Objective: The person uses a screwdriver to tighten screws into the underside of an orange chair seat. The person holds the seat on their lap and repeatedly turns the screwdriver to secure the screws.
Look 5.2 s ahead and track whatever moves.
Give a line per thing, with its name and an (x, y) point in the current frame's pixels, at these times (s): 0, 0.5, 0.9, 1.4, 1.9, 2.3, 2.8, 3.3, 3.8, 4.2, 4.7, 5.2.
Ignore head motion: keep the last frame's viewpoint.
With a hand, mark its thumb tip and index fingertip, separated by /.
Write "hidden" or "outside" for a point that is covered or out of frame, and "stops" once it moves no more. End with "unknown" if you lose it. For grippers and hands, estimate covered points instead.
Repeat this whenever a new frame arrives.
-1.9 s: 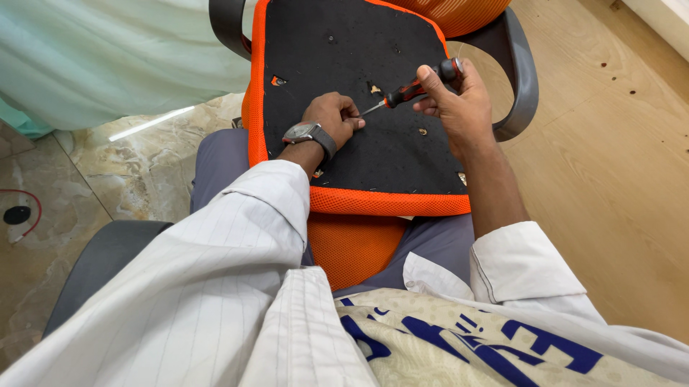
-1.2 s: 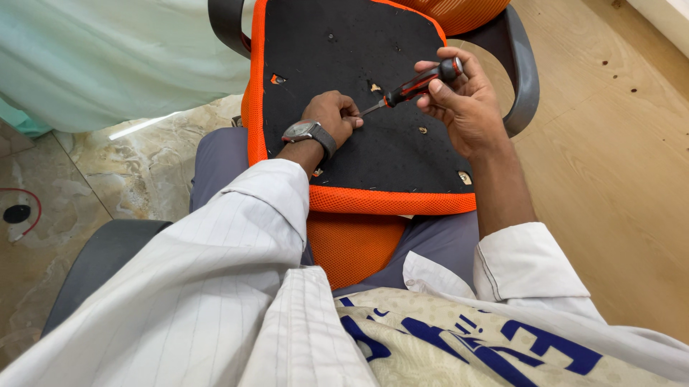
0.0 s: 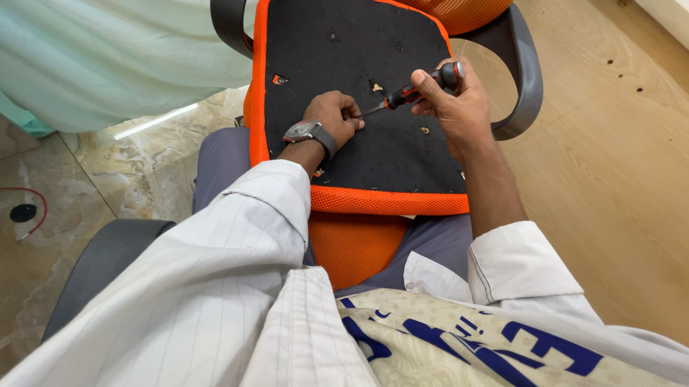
right hand: (417, 72)/(433, 73) (417, 74)/(431, 71) (417, 77)/(430, 71) (421, 81)/(432, 68) (427, 82)/(436, 65) (429, 84)/(439, 63) (429, 85)/(435, 63) (423, 69)/(437, 74) (415, 80)/(432, 83) (423, 81)/(432, 76) (435, 92)/(441, 74) (436, 90)/(443, 71)

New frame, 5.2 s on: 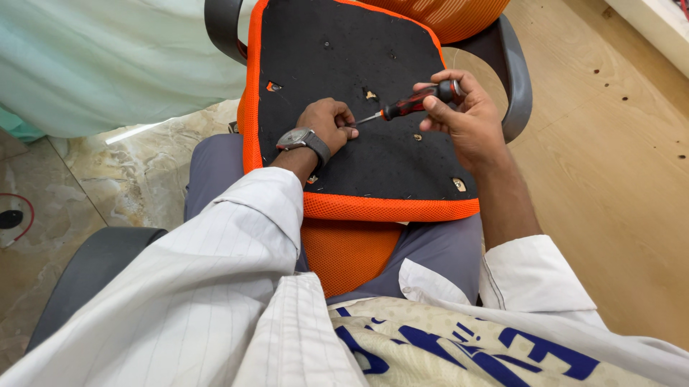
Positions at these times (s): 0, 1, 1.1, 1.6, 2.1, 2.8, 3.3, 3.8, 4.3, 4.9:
red and black screwdriver: (407, 105) (408, 121) (409, 121) (402, 100) (403, 92) (398, 87) (398, 90) (407, 100) (404, 94) (404, 92)
right hand: (428, 98)/(434, 80) (430, 99)/(434, 106) (429, 100)/(434, 109) (416, 73)/(425, 83) (412, 65)/(421, 81) (405, 75)/(411, 55) (413, 79)/(413, 61) (423, 77)/(424, 82) (417, 73)/(419, 72) (433, 79)/(437, 61)

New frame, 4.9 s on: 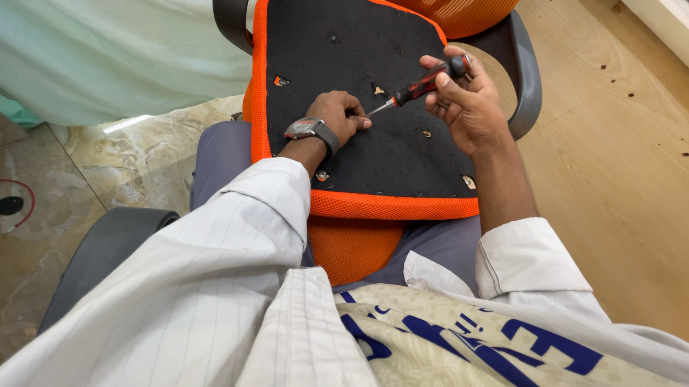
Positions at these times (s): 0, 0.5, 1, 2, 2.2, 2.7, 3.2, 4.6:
right hand: (446, 77)/(451, 58) (446, 78)/(447, 62) (443, 85)/(448, 69) (432, 89)/(437, 83) (429, 85)/(436, 79) (428, 76)/(434, 76) (424, 73)/(429, 73) (423, 80)/(432, 63)

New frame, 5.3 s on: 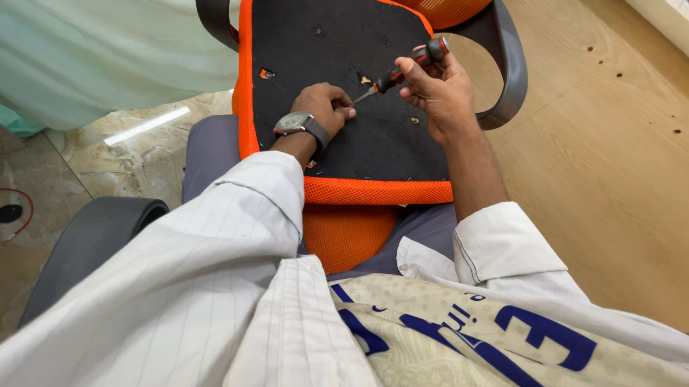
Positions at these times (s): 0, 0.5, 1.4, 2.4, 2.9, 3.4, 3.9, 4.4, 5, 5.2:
right hand: (402, 61)/(413, 57) (414, 58)/(425, 37) (410, 52)/(420, 51) (403, 65)/(414, 51) (411, 55)/(422, 43) (408, 55)/(423, 33) (415, 56)/(427, 38) (403, 65)/(419, 53) (404, 64)/(414, 63) (414, 61)/(420, 47)

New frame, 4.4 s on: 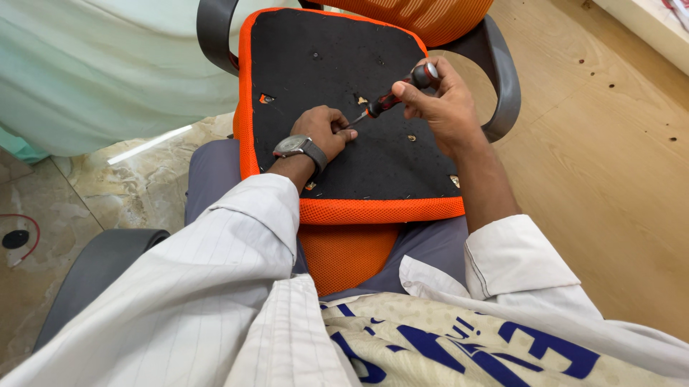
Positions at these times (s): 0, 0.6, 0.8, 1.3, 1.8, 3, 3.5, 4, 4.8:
red and black screwdriver: (390, 99) (392, 101) (391, 97) (390, 95) (393, 107) (400, 124) (390, 96) (398, 102) (393, 103)
left hand: (354, 135)/(345, 134) (357, 133)/(353, 130) (357, 129)/(355, 127) (356, 127)/(358, 122) (365, 127)/(366, 127) (363, 131)/(368, 133) (352, 129)/(357, 124) (353, 128)/(358, 123) (354, 129)/(356, 131)
right hand: (397, 86)/(412, 74) (398, 84)/(407, 83) (407, 82)/(412, 68) (395, 78)/(412, 72) (405, 89)/(415, 89) (407, 140)/(403, 116) (396, 69)/(408, 76) (410, 61)/(413, 72) (405, 103)/(401, 84)

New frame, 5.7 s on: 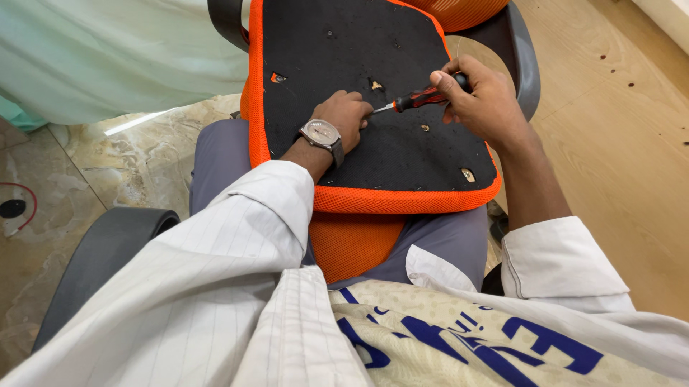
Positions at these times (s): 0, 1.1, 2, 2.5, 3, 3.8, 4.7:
right hand: (433, 76)/(438, 81) (434, 106)/(432, 85) (440, 98)/(442, 77) (445, 101)/(443, 81) (443, 99)/(443, 79) (436, 82)/(440, 63) (438, 98)/(433, 72)

